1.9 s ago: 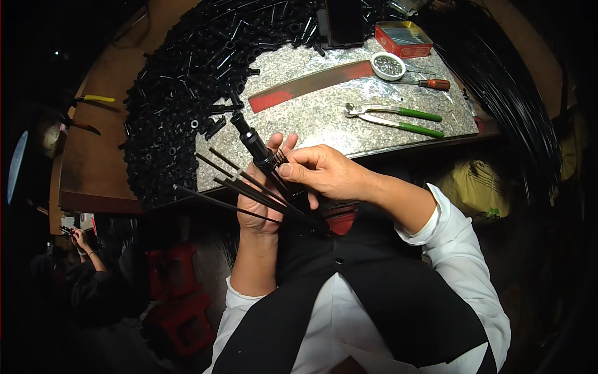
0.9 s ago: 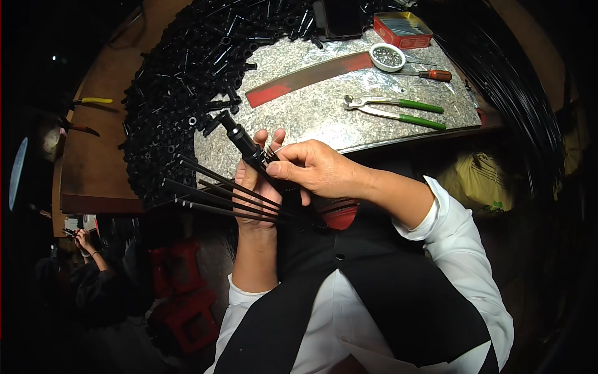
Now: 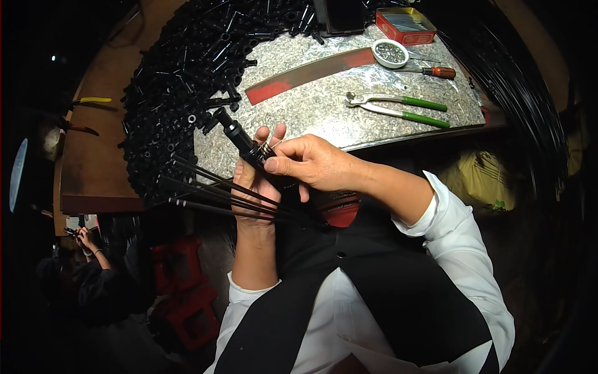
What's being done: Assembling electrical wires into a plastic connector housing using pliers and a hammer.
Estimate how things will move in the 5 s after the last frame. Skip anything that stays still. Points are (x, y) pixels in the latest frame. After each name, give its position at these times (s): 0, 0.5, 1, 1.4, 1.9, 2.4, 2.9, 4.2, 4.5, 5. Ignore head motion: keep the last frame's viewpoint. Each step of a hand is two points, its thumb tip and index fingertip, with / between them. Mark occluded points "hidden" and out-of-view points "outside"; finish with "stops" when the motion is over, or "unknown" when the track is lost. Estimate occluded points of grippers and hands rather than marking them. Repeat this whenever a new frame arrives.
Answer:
black plastic hub assembly with rods and tie wire: (256, 155) (257, 152) (257, 151) (259, 151) (257, 152) (255, 155) (254, 160) (216, 172) (218, 178) (219, 164)
left hand: (249, 154)/(259, 134) (247, 150)/(268, 131) (244, 151)/(267, 131) (240, 153)/(265, 135) (255, 157)/(271, 130) (254, 163)/(267, 126) (257, 165)/(275, 124) (220, 174)/(209, 167) (222, 183)/(214, 168) (223, 171)/(207, 151)
right hand: (266, 163)/(287, 180) (267, 160)/(279, 172) (269, 160)/(284, 168) (270, 161)/(280, 169) (269, 160)/(280, 171) (266, 165)/(281, 172) (269, 169)/(284, 179) (234, 186)/(254, 180) (234, 191)/(256, 187) (236, 178)/(254, 177)

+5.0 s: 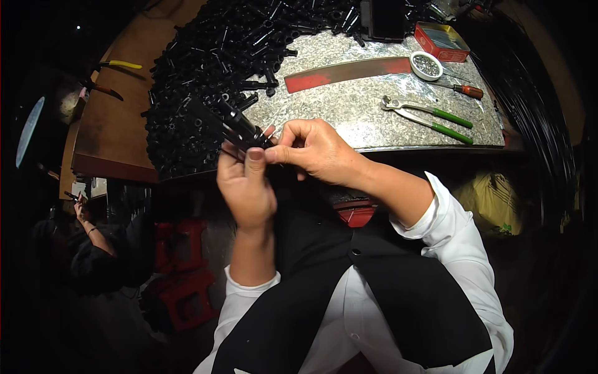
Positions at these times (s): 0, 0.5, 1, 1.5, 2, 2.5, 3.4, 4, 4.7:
black plastic hub assembly with rods and tie wire: (254, 141) (243, 155) (242, 165) (220, 174) (239, 162) (271, 166) (276, 167) (300, 173) (261, 179)
green-handled pincer pliers: (422, 117) (422, 117) (422, 117) (422, 117) (422, 117) (385, 129) (357, 136) (378, 207) (349, 200)
left hand: (259, 148)/(244, 128) (260, 151)/(248, 143) (264, 156)/(252, 153) (241, 162)/(232, 156) (261, 153)/(256, 156) (300, 159)/(288, 164) (325, 192)/(289, 139) (325, 213)/(324, 165) (290, 179)/(289, 172)
right hand: (269, 158)/(287, 160) (270, 163)/(280, 164) (267, 170)/(273, 154) (340, 167)/(341, 137) (430, 132)/(441, 124) (397, 157)/(415, 143) (377, 136)/(387, 116) (389, 238)/(383, 228) (368, 230)/(367, 193)

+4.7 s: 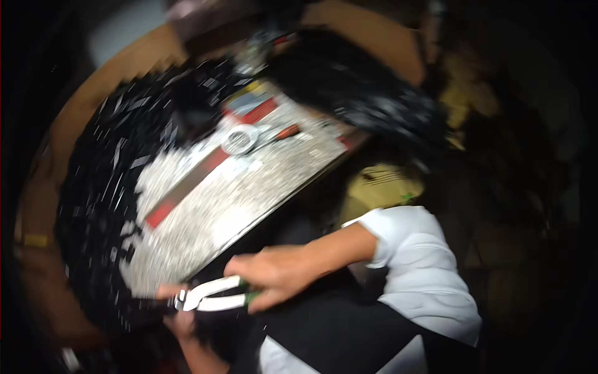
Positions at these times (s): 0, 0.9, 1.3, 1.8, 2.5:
black plastic hub assembly with rods and tie wire: (168, 306) (180, 285) stops
green-handled pincer pliers: (230, 293) (235, 268) (234, 257) (241, 256) (245, 262)
left hand: (187, 296)/(184, 291) (216, 295)/(187, 267) (215, 284)/(181, 266) (207, 306)/(185, 270) (199, 295)/(189, 276)
right hand: (260, 305)/(242, 279) (260, 282)/(247, 269) (258, 259)/(245, 246) (264, 236)/(250, 232) (274, 257)/(263, 245)

